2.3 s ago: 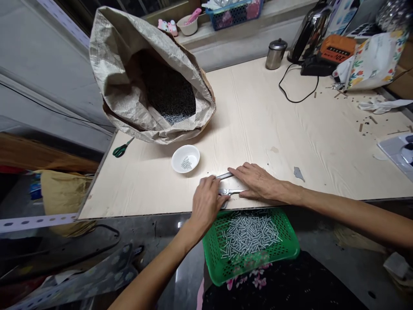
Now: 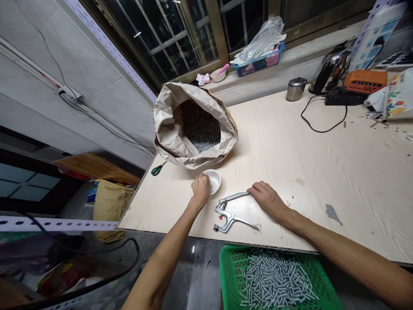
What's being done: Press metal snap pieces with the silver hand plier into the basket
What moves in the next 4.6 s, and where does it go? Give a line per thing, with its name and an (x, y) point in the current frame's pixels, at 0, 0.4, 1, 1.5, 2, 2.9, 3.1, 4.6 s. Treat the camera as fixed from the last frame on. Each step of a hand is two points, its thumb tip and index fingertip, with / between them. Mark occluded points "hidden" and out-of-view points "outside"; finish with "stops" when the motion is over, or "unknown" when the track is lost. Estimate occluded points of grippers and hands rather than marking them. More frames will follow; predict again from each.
silver hand plier: (229, 217) (231, 215) (237, 212) (237, 213) (239, 215) (248, 214) (251, 210) (239, 209)
small metal pin: hidden (210, 185) (226, 218) (229, 219) (230, 225) hidden hidden hidden
left hand: (206, 180)/(208, 182) (208, 179)/(210, 178) (228, 216)/(226, 217) (232, 219)/(229, 224) (231, 223)/(229, 227) (252, 221)/(251, 200) (252, 216)/(250, 206) (207, 182)/(208, 186)
right hand: (255, 192)/(249, 194) (244, 211)/(245, 207) (250, 211)/(252, 217) (250, 211)/(253, 215) (256, 227)/(243, 193) (255, 224)/(246, 198) (257, 214)/(257, 208) (251, 204)/(251, 208)

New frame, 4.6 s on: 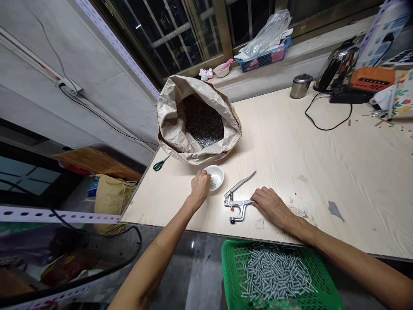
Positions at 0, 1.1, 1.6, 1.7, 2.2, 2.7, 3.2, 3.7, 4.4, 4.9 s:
silver hand plier: (241, 204) (241, 204) (241, 205) (241, 205) (241, 208) (242, 210) (254, 206) (242, 212) (243, 203) (241, 203)
small metal pin: hidden (232, 209) (232, 212) (232, 213) (234, 218) (234, 220) (233, 222) (233, 223) hidden hidden
left hand: (209, 178)/(210, 182) (234, 209)/(233, 212) (232, 209)/(229, 218) (234, 211)/(229, 219) (237, 217)/(231, 223) (235, 218)/(230, 227) (256, 210)/(257, 198) (231, 199)/(230, 195) (225, 224)/(225, 229) (211, 182)/(211, 186)
right hand: (253, 200)/(253, 204) (255, 200)/(256, 205) (254, 200)/(255, 206) (254, 200)/(255, 206) (256, 214)/(245, 184) (257, 212)/(253, 194) (261, 211)/(257, 201) (262, 214)/(254, 193) (253, 202)/(254, 205) (253, 201)/(254, 205)

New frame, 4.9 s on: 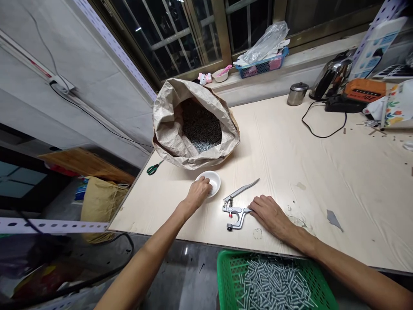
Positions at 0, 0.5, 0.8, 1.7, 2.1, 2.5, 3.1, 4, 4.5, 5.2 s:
silver hand plier: (239, 211) (240, 210) (240, 214) (240, 216) (242, 222) (245, 224) (244, 224) (248, 223) (256, 208) (241, 218)
small metal pin: hidden (210, 184) (225, 215) (230, 226) (232, 233) (233, 233) (234, 234) hidden hidden hidden
left hand: (208, 188)/(208, 192) (211, 185)/(213, 180) (227, 217)/(224, 218) (234, 226)/(224, 231) (237, 233)/(226, 240) unknown
right hand: (252, 209)/(252, 213) (252, 208)/(253, 212) (253, 210)/(254, 216) (252, 211)/(253, 217) (252, 215)/(253, 221) (254, 214)/(251, 211) (249, 194)/(250, 195) (268, 228)/(260, 209) (258, 209)/(263, 211) (262, 190)/(260, 195)

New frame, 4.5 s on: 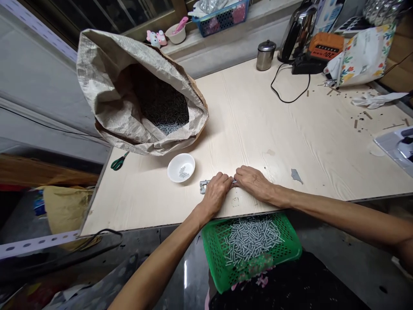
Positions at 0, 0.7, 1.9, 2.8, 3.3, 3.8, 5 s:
silver hand plier: (231, 183) (217, 195) (213, 193) (212, 188) (214, 188) (216, 192) (219, 195)
small metal pin: hidden hidden hidden (200, 192) (204, 194) (207, 202) (209, 207)
left hand: (235, 184)/(232, 185) (214, 198)/(213, 196) (182, 175)/(186, 177) (201, 193)/(201, 192) (206, 193)/(205, 195) (208, 199)/(206, 203) (216, 201)/(209, 211)
right hand: (232, 183)/(238, 184) (235, 165)/(234, 170) (237, 163)/(235, 170) (221, 187)/(226, 189) (224, 186)/(227, 189) (225, 189)/(227, 190) (234, 196)/(225, 176)

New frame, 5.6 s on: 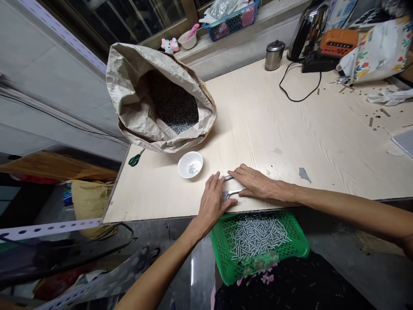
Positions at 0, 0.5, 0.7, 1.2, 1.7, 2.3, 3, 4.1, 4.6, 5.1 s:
silver hand plier: (226, 192) (232, 185) (230, 192) (221, 193) stops
left hand: (232, 196)/(225, 179) (235, 187)/(233, 186) (228, 187)/(225, 175) (200, 195)/(203, 203) (207, 197)/(206, 198) (197, 195)/(199, 196) (192, 170)/(194, 173) (209, 196)/(207, 192) (212, 194)/(210, 198) (214, 197)/(211, 201)
right hand: (238, 192)/(228, 177) (238, 184)/(241, 185) (240, 192)/(234, 175) (230, 191)/(233, 193) (231, 187)/(233, 189) (231, 186)/(233, 188) (229, 187)/(231, 188) (270, 216)/(263, 214) (236, 187)/(237, 188) (239, 187)/(239, 191)

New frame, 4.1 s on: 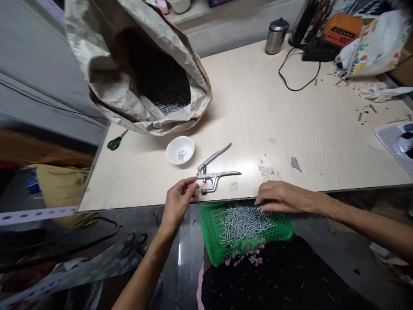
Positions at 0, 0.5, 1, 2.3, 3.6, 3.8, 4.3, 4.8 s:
silver hand plier: (214, 177) (212, 176) (212, 178) (214, 182) (226, 175) (214, 178) (213, 177) (214, 172)
small metal pin: (196, 182) (200, 185) (201, 187) (204, 193) hidden hidden hidden hidden
left hand: (200, 183)/(197, 179) (203, 182)/(201, 185) (204, 184)/(201, 189) (210, 193)/(203, 197) (228, 177)/(226, 173) (208, 172)/(205, 161) (203, 183)/(199, 184) (201, 194)/(204, 190)
right hand: (261, 203)/(254, 201) (228, 174)/(229, 176) (230, 175)/(231, 179) (225, 187)/(214, 160) (232, 175)/(231, 174) (231, 182)/(225, 168) (224, 173)/(225, 174) (227, 168)/(226, 170)

